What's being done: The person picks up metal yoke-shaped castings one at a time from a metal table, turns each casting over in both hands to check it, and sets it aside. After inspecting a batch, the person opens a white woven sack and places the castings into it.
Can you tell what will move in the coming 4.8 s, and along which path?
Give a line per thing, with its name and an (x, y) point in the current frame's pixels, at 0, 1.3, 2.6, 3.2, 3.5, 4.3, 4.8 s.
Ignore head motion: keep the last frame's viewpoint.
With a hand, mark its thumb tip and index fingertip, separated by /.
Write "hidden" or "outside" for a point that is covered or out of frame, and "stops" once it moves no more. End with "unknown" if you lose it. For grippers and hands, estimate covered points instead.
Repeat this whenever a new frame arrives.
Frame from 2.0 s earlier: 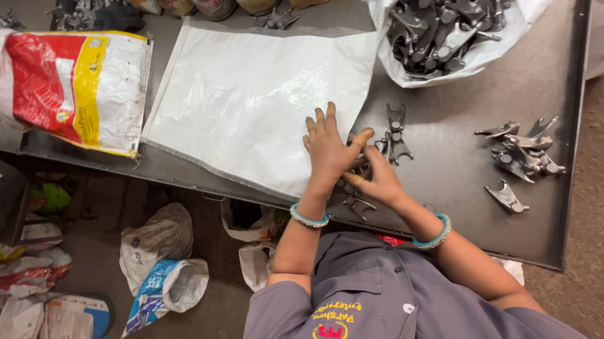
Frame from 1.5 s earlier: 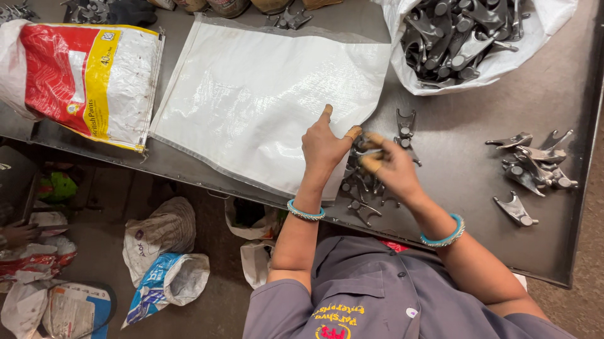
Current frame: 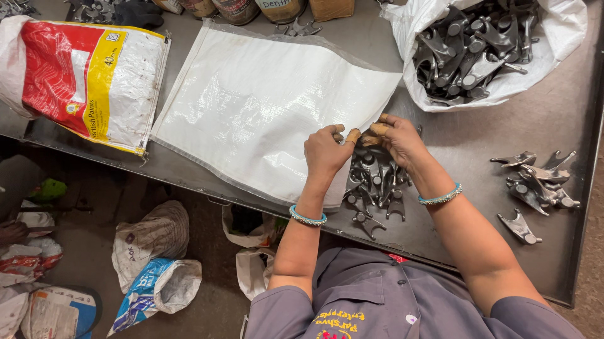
empty white woven sack: (274, 115) (281, 116) (301, 118) (308, 151) (301, 145) (303, 121) (339, 122)
left hand: (357, 134)/(340, 128) (300, 132)/(300, 124) (279, 146)/(279, 151) (327, 145)/(319, 161) (358, 174)/(337, 171) (233, 190)/(232, 172) (304, 205)/(313, 187)
right hand: (374, 125)/(370, 117) (368, 135)/(374, 114) (399, 109)/(391, 112) (439, 151)/(434, 96) (393, 160)/(395, 137) (370, 189)/(373, 179) (465, 78)/(426, 98)

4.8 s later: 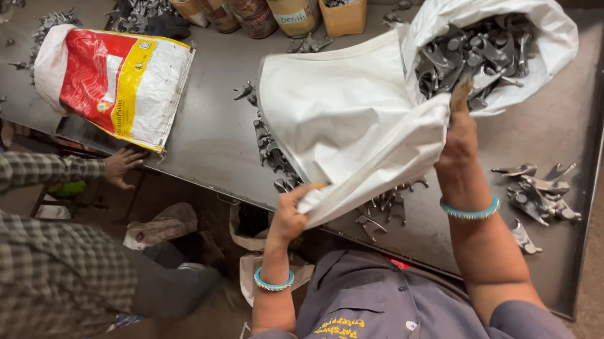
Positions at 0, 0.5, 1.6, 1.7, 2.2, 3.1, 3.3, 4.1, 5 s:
empty white woven sack: (344, 127) (344, 127) (314, 127) (315, 138) (346, 128) (305, 122) (298, 125) (316, 147) (301, 115)
left hand: (307, 205)/(317, 188) (296, 186)/(305, 186) (280, 172)/(290, 157) (283, 169)/(297, 156) (241, 186)/(254, 178) (287, 186)/(284, 170) (277, 197)/(259, 183) (277, 198)/(290, 200) (258, 178)/(230, 165)
right hand: (464, 91)/(428, 109) (434, 135)/(442, 125) (324, 152)/(322, 157) (340, 132)/(344, 150) (429, 83)/(416, 98) (356, 156)/(389, 117) (347, 163)/(356, 142) (388, 116)/(382, 144) (352, 140)/(346, 110)

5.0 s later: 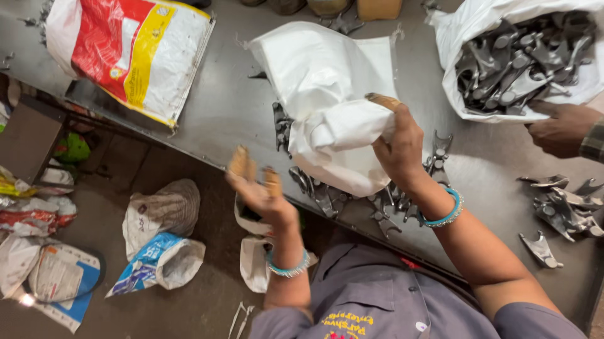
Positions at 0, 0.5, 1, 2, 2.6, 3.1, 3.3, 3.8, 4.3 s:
empty white woven sack: (330, 104) (343, 106) (394, 98) (369, 114) (367, 129) (373, 128) (367, 126) (356, 113) (374, 104)
left hand: (282, 166)/(252, 150) (294, 154)/(303, 138) (260, 162)/(274, 144) (343, 178)/(301, 137) (327, 131)/(336, 150) (335, 149)/(335, 157) (340, 141)/(328, 143) (355, 156)/(299, 137) (364, 152)/(350, 135)
right hand: (380, 134)/(379, 103) (370, 147)/(353, 148) (486, 101)/(454, 100) (414, 170)/(438, 118) (415, 106)/(408, 136) (446, 126)/(443, 116) (403, 162)/(421, 112) (382, 130)/(405, 75) (370, 141)/(381, 93)

